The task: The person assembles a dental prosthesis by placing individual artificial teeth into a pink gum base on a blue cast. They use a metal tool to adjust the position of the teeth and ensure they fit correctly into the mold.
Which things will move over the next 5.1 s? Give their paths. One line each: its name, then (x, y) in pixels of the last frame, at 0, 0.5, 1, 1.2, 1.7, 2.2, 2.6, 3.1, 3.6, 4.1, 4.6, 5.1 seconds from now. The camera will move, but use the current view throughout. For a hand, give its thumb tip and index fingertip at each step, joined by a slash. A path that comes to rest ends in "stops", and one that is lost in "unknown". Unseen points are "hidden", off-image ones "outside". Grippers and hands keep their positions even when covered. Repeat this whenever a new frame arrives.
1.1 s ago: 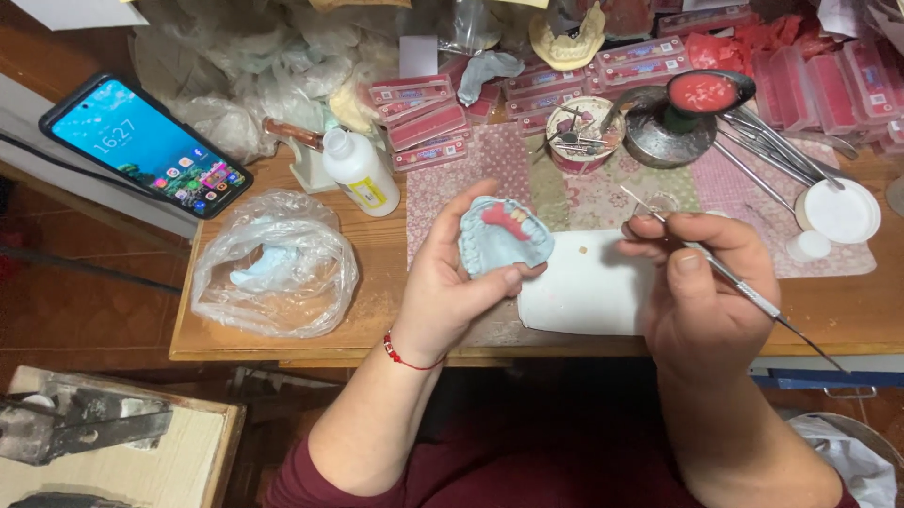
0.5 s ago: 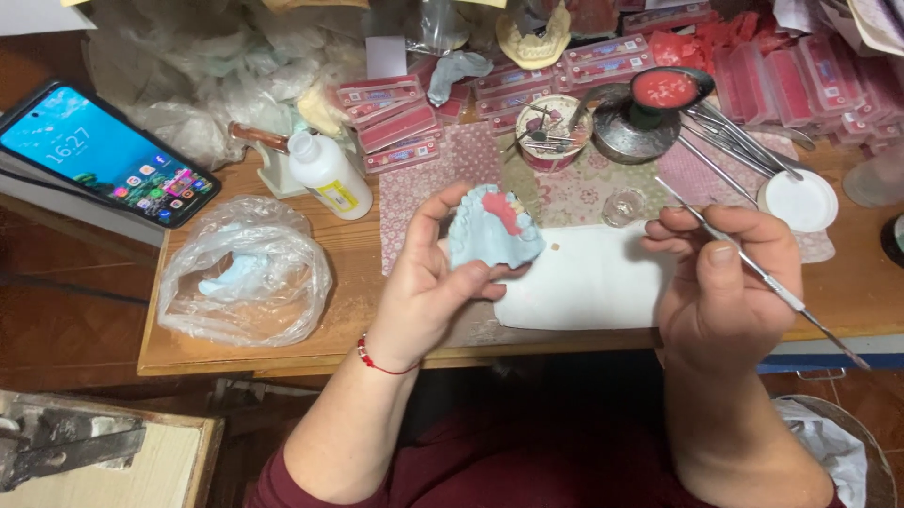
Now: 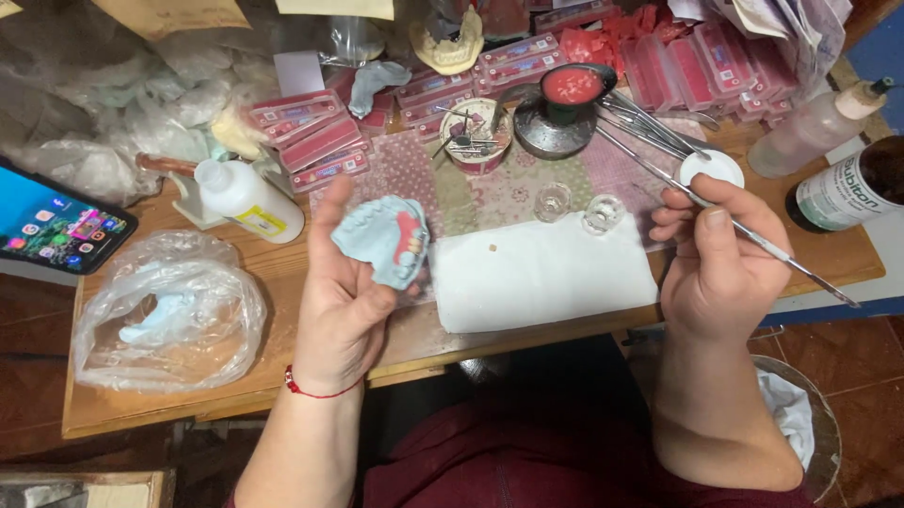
blue dental cast with pink gum base: (384, 240) (473, 307) (462, 296) (462, 303) (412, 245) (407, 237) (408, 237) (412, 242) (422, 245) stops
metal dental wax carver: (742, 229) (731, 244) (635, 249) (601, 250) (581, 287) stops
small artificial tooth: (492, 247) (492, 247) (492, 247) (492, 247) hidden hidden hidden (473, 194) (485, 189) (482, 197) (482, 198) (493, 196)
left hand: (378, 279)/(360, 183) (489, 361)/(460, 266) (482, 343)/(440, 252) (453, 295)/(447, 256) (395, 257)/(386, 225) (398, 258)/(383, 213) (400, 261)/(378, 214) (404, 266)/(394, 212) (415, 270)/(407, 217) stops
right hand: (714, 206)/(702, 192) (698, 226)/(694, 222) (653, 263)/(642, 259) (607, 266)/(611, 256) (485, 266)/(483, 257) (472, 258)/(484, 255) (477, 255)/(485, 246) (474, 190)/(458, 190) (485, 186)/(467, 181) (484, 198)/(474, 191) (482, 210)/(467, 191) (488, 199)/(480, 190)

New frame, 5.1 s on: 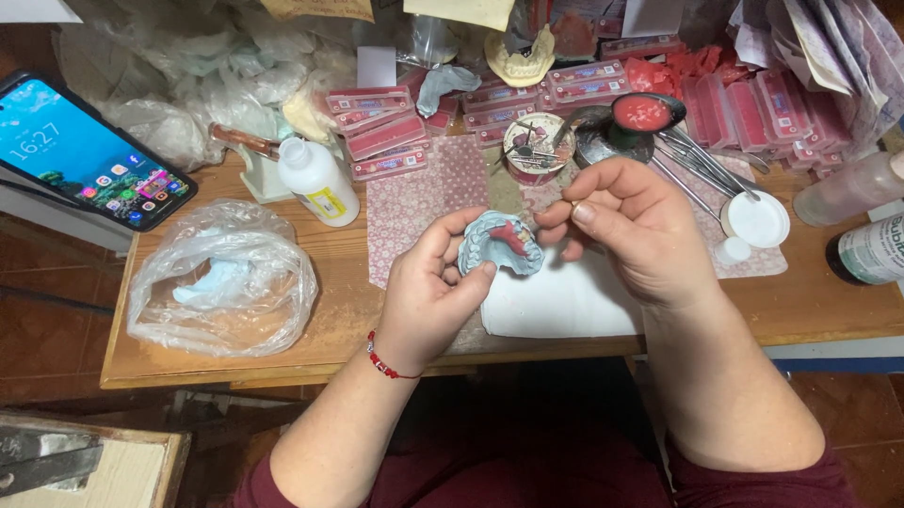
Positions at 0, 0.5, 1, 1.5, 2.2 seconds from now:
blue dental cast with pink gum base: (500, 244) (499, 245) (499, 244) (504, 257) (501, 265)
small artificial tooth: (575, 203) (569, 206) hidden hidden (517, 287)
left hand: (490, 268)/(488, 214) (490, 265)/(487, 211) (501, 269)/(487, 222) (492, 273)/(491, 235) (469, 277)/(483, 245)
right hand: (581, 204)/(575, 194) (577, 209)/(567, 195) (530, 253)/(548, 236) (532, 277)/(539, 269) (534, 295)/(576, 289)

